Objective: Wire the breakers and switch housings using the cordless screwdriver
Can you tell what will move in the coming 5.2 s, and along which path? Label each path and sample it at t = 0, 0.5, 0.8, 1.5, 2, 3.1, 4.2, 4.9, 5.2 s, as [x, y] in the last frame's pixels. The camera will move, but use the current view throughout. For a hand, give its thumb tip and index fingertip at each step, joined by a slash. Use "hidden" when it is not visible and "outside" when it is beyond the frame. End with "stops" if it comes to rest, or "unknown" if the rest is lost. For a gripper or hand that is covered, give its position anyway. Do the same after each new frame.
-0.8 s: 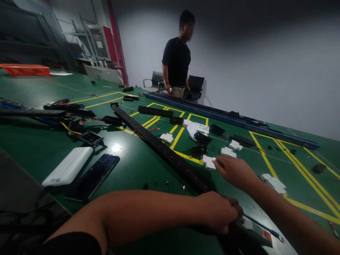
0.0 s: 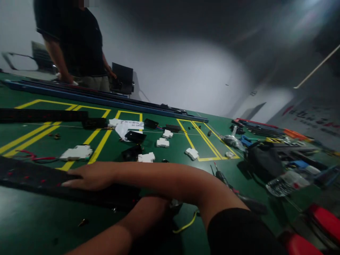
white circuit breaker with orange switch: [174, 204] [176, 205] [177, 205] [180, 207] [181, 205] [189, 208] [189, 204] [185, 206] [184, 206]
short red wire: [35, 157] [35, 157] [42, 142] [209, 199] [206, 198] [203, 204] [202, 204] [200, 210] [198, 211]
left hand: [170, 208]/[177, 198] [175, 209]/[174, 200] [175, 209]/[174, 199] [172, 216]/[172, 207] [176, 217]/[177, 204] [193, 213]/[191, 208] [189, 209]/[196, 201] [187, 209]/[190, 204] [187, 209]/[187, 206]
right hand: [63, 188]/[68, 179] [55, 155]/[58, 148] [58, 147]/[63, 144] [216, 204]/[215, 203] [205, 195]/[205, 194] [202, 203]/[197, 205] [202, 204]/[201, 207] [202, 212]/[199, 211] [201, 210]/[198, 209]

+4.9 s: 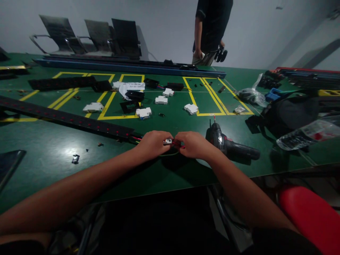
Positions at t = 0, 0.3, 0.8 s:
short red wire: [176, 143] [175, 144] [184, 147]
right hand: [181, 146]/[178, 145] [181, 145]/[179, 144] [227, 148]/[222, 131]

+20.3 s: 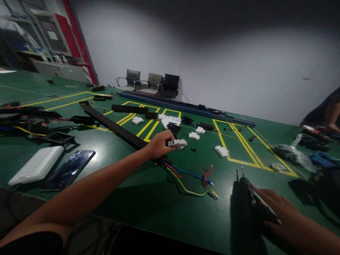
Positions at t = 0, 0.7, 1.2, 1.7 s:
black cordless screwdriver: [256, 207] [245, 203] stops
white circuit breaker with orange switch: [177, 144] [193, 176] [189, 176] [189, 179]
left hand: [177, 146]/[172, 143] [176, 176]/[179, 177] [177, 175]/[178, 177] [180, 181]/[182, 178]
right hand: [262, 212]/[249, 182] [199, 179]/[198, 177] [193, 179]/[193, 179] [253, 201]/[246, 179]

